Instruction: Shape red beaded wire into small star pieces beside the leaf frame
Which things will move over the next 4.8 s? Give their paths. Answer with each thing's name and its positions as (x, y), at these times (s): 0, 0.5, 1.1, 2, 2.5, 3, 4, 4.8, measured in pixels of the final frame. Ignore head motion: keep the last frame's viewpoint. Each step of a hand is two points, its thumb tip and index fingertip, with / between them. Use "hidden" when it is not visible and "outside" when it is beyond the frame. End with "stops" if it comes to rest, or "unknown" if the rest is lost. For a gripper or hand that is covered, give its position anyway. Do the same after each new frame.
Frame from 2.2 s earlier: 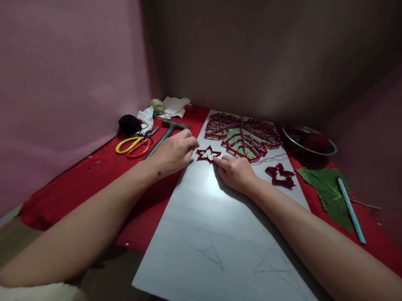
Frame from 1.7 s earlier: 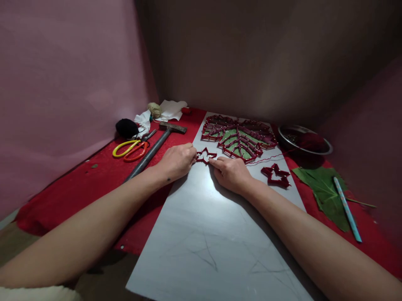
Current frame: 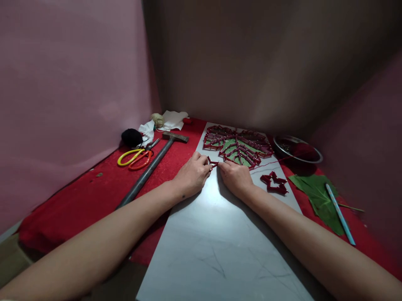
dark red yarn strand: (215, 164) (216, 164) (220, 166) (211, 163) (208, 160) (206, 161) (211, 162) (210, 159)
left hand: (212, 171)/(212, 172) (211, 172)/(212, 167) (217, 175)/(220, 165) (218, 174)/(218, 168) (211, 172)/(211, 172) (204, 166)/(203, 169) (210, 171)/(211, 164) (209, 171)/(208, 166)
right hand: (222, 169)/(220, 170) (222, 169)/(219, 169) (226, 168)/(222, 169) (210, 156)/(212, 153) (209, 159)/(210, 155) unknown

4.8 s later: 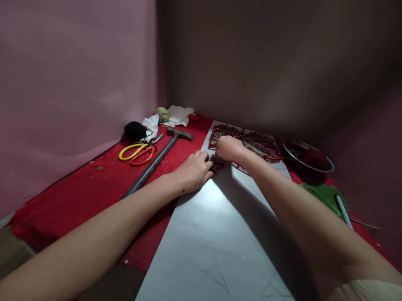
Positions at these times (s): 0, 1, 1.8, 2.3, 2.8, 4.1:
dark red yarn strand: (215, 160) (215, 161) (215, 162) (219, 158) (204, 162) (210, 162)
left hand: (215, 173)/(213, 167) (215, 169)/(214, 159) (216, 170)/(215, 160) (216, 171)/(214, 160) (200, 167)/(198, 154) (200, 165)/(211, 162)
right hand: (218, 150)/(217, 149) (220, 160)/(215, 162) (220, 160)/(215, 162) (224, 152)/(221, 153) (206, 159)/(208, 158) (217, 161)/(211, 162)

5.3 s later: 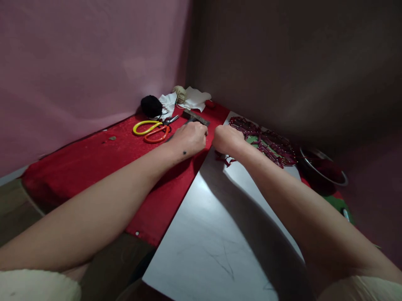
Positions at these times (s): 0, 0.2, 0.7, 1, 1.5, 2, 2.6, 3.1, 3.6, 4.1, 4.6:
dark red yarn strand: (219, 154) (207, 148) (218, 149) (219, 152) (222, 151) (208, 151) (220, 153) stops
left hand: (202, 136)/(206, 137) (201, 136)/(202, 139) (206, 143)/(213, 143) (208, 150)/(216, 153) (206, 152)/(215, 156) unknown
right hand: (213, 140)/(214, 137) (211, 145)/(210, 143) (227, 149)/(219, 149) (227, 153)/(223, 156) (229, 145)/(222, 146) (215, 156)/(214, 156) (228, 157)/(223, 158) (229, 158)/(223, 158) (228, 151)/(228, 155) (226, 159)/(225, 162) (227, 162)/(224, 163)

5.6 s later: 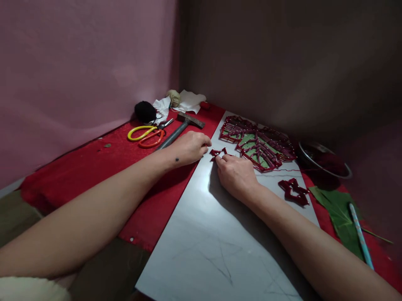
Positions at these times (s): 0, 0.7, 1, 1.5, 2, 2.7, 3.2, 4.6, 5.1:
dark red yarn strand: (216, 155) (219, 153) (217, 154) (225, 153) (226, 155) (218, 159) (216, 158) (214, 161) (214, 156)
left hand: (206, 148)/(211, 148) (211, 151)/(211, 152) (212, 150)/(210, 153) (222, 151)/(217, 153) (222, 151)/(219, 154) (210, 161)/(214, 160) (205, 161)/(215, 163) (205, 159)/(214, 158) (203, 166)/(209, 170)
right hand: (221, 166)/(218, 165) (220, 165)/(216, 164) (221, 166)/(216, 164) (219, 166)/(213, 167) (220, 166)/(215, 167) (222, 165)/(222, 156) (221, 161)/(216, 164) (220, 165)/(213, 166) (221, 153)/(219, 155)

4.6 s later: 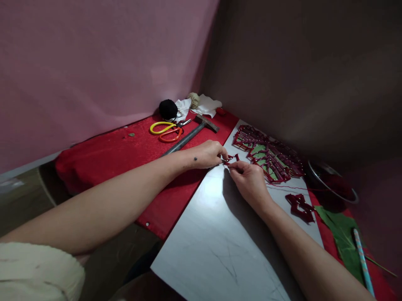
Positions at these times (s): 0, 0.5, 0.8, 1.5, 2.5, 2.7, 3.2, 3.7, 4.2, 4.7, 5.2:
dark red yarn strand: (227, 164) (228, 160) (225, 160) (227, 160) (230, 162) (231, 161) (240, 164) (242, 166) (238, 165) (237, 163) (236, 163)
left hand: (219, 161)/(227, 162) (217, 167)/(221, 171) (211, 164)/(218, 171) (219, 164)/(221, 169) (225, 161)/(223, 161) (227, 162)/(225, 161) stops
right hand: (233, 169)/(226, 168) (235, 157)/(232, 159) (228, 163)/(226, 165) (229, 170)/(226, 169) (231, 172)/(225, 167) (232, 173)/(225, 169) (255, 169)/(248, 164) (263, 165)/(255, 162) (254, 166)/(244, 165) (250, 165)/(243, 164) (246, 166)/(239, 164)

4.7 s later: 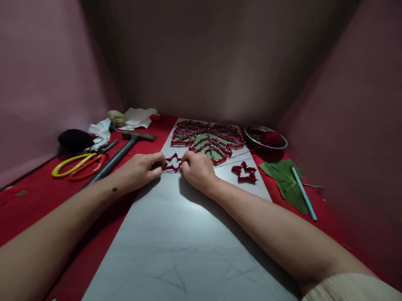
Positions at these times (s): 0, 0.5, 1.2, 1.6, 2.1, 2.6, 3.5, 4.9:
left hand: (162, 169)/(163, 170) (162, 169)/(162, 170) (162, 168)/(163, 169) (162, 168)/(163, 169) (160, 170)/(163, 171) (159, 171)/(163, 172) (161, 171)/(172, 169) (165, 173)/(176, 171)
right hand: (186, 161)/(182, 163) (182, 164)/(179, 164) (180, 165)/(178, 165) (178, 170)/(177, 166) (176, 169)/(173, 170) (182, 160)/(178, 163) (178, 177)/(175, 170) (181, 163)/(181, 165)

